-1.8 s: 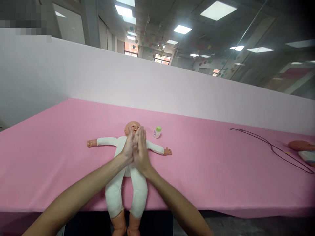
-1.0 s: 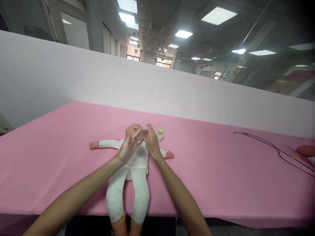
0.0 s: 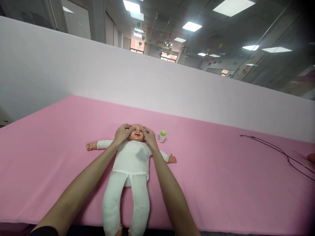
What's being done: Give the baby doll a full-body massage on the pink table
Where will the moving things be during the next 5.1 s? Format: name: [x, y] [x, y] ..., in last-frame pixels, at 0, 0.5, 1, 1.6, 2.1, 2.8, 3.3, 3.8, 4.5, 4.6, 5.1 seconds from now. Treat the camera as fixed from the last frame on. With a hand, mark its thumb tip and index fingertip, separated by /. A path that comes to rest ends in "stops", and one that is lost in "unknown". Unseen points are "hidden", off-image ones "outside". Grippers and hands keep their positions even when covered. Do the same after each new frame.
left hand: [135, 127]/[133, 128] [134, 126]/[133, 127] [134, 126]/[133, 126] [136, 140]/[135, 124] [134, 138]/[135, 125] [102, 150]/[104, 143] [105, 138]/[103, 137] [120, 152]/[124, 152] [123, 161]/[130, 161] [123, 163]/[131, 163] [103, 138]/[100, 138]
right hand: [142, 128]/[140, 130] [142, 127]/[140, 128] [143, 127]/[141, 126] [138, 141]/[140, 125] [139, 140]/[142, 125] [162, 157]/[164, 160] [173, 149]/[176, 147] [148, 160]/[146, 155] [141, 167]/[137, 165] [140, 168]/[136, 166] [167, 148]/[168, 147]

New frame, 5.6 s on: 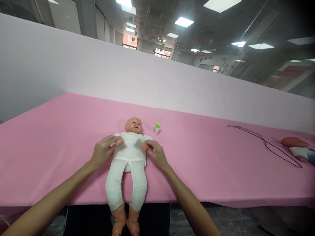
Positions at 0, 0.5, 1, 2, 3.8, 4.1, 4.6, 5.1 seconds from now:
left hand: [117, 142]/[121, 140] [113, 135]/[112, 131] [102, 132]/[100, 131] [99, 133]/[97, 133] [107, 130]/[106, 129] [149, 118]/[153, 121] [149, 117]/[158, 121] [139, 121]/[153, 123]
right hand: [145, 146]/[144, 143] [153, 140]/[155, 136] [161, 137]/[163, 137] [163, 138]/[165, 140] [166, 139]/[168, 139] [160, 129]/[162, 125] [152, 128]/[153, 122] [136, 134]/[143, 120]

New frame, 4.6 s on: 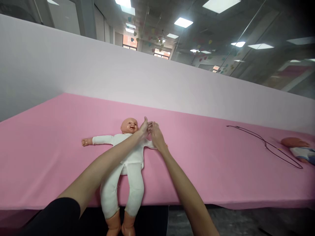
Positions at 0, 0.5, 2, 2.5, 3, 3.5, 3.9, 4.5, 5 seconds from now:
left hand: [147, 117]/[155, 122] [136, 121]/[150, 123] unknown
right hand: [149, 128]/[151, 122] [131, 134]/[139, 120] [159, 145]/[164, 147] [146, 126]/[145, 127] [145, 140]/[145, 135] [144, 133]/[144, 130] [144, 132]/[144, 130] [144, 136]/[143, 134] [146, 141]/[144, 139]

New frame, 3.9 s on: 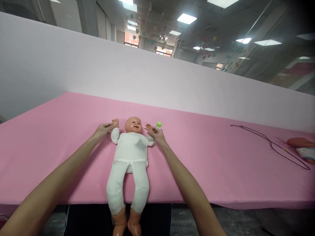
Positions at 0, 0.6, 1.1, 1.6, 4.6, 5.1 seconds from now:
left hand: [118, 127]/[115, 129] [117, 130]/[116, 130] [115, 137]/[114, 138] unknown
right hand: [147, 132]/[147, 130] [147, 136]/[146, 134] [150, 141]/[148, 139] [148, 132]/[147, 132] [154, 128]/[154, 122] [129, 140]/[136, 122]

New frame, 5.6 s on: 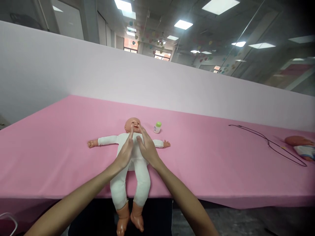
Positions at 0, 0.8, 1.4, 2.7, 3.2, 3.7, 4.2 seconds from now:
left hand: [133, 139]/[138, 129] [131, 161]/[130, 145] [132, 156]/[130, 143] [126, 159]/[124, 146] [131, 144]/[125, 134] [115, 233]/[125, 220] [106, 217]/[116, 208]
right hand: [134, 140]/[136, 128] [131, 159]/[132, 145] [133, 157]/[133, 144] [139, 157]/[141, 146] [141, 143]/[144, 136] [167, 142]/[168, 147] [167, 133]/[167, 137]

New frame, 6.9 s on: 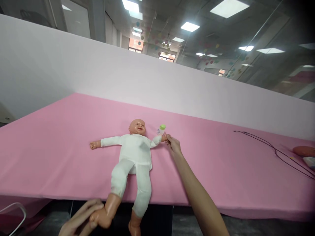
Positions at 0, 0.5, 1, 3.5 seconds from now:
right hand: [166, 132]/[166, 137] [156, 134]/[155, 137] [165, 130]/[164, 135] [168, 139]/[169, 146]

